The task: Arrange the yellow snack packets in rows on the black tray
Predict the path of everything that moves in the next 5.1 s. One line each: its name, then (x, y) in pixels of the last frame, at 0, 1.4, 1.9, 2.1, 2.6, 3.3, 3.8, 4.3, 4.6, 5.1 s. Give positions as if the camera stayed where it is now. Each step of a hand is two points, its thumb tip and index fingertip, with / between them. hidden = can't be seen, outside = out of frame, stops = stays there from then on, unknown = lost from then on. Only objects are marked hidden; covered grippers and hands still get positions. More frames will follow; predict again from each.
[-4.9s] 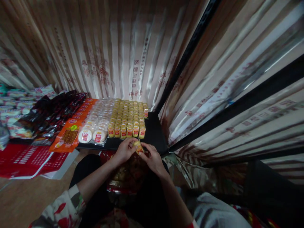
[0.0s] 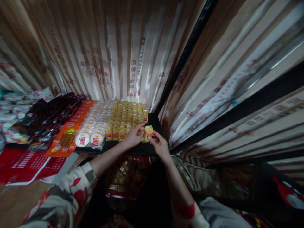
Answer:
yellow snack packet: (149, 132) (147, 121) (146, 118) stops
yellow snack packet: hidden hidden hidden hidden hidden (134, 159) (146, 149) (151, 126) (148, 123) (147, 122)
right hand: (149, 137)/(149, 131) (146, 124)/(149, 119) (151, 135)/(154, 129) (143, 151)/(141, 147) (133, 174)/(134, 174) (135, 160)/(136, 151) (147, 150)/(149, 144) (152, 126)/(153, 121) (149, 124)/(151, 119) (149, 125)/(150, 121)

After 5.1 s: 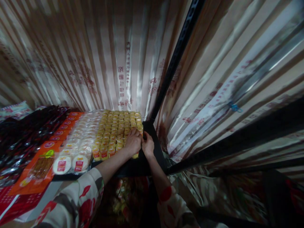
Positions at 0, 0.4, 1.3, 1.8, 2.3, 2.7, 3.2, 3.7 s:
yellow snack packet: hidden hidden hidden hidden (126, 185) (136, 174) (146, 142) (142, 138)
left hand: (140, 139)/(143, 138) (141, 141)/(143, 139) (122, 217)/(123, 213) unknown
right hand: (143, 137)/(144, 132) (143, 139)/(144, 133) (124, 192)/(122, 191) (129, 191)/(128, 189) (126, 192)/(125, 182) (136, 183)/(134, 173) (146, 148)/(147, 141) (142, 141)/(142, 136)

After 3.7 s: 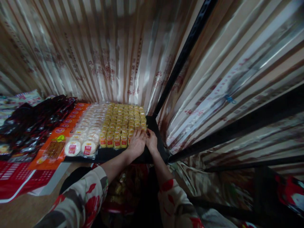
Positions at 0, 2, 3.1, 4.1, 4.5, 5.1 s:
yellow snack packet: hidden hidden (130, 175) (149, 137) (145, 135) (144, 136)
left hand: (144, 141)/(147, 135) (129, 185)/(131, 183) (124, 180)/(128, 174) (144, 152)/(150, 144) (142, 154)/(147, 147) (139, 154)/(145, 149)
right hand: (146, 133)/(146, 129) (125, 179)/(126, 173) (132, 177)/(130, 174) (151, 138)/(152, 133) (147, 136)/(148, 131) (145, 139)/(146, 137)

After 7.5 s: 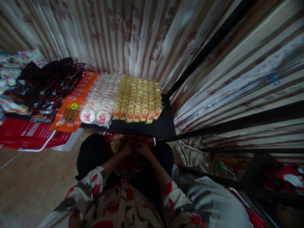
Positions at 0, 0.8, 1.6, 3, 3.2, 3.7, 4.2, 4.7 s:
yellow snack packet: hidden (144, 137) (160, 119) (156, 116) stops
left hand: (132, 150)/(136, 141) (143, 144)/(140, 139) (154, 133)/(158, 124) (156, 131)/(160, 125) stops
right hand: (136, 146)/(135, 150) (149, 141)/(152, 133) (163, 121)/(167, 115) (162, 119)/(161, 115) (168, 117)/(165, 112) unknown

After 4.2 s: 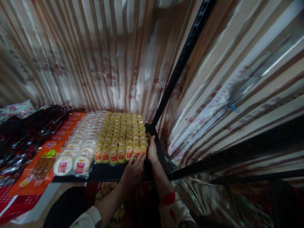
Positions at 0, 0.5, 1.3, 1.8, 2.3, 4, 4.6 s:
right hand: (152, 136)/(145, 132) (150, 134)/(142, 131) (150, 125)/(142, 123) (152, 120)/(142, 121) (160, 126)/(151, 125) (120, 209)/(118, 207) (135, 191)/(137, 179)

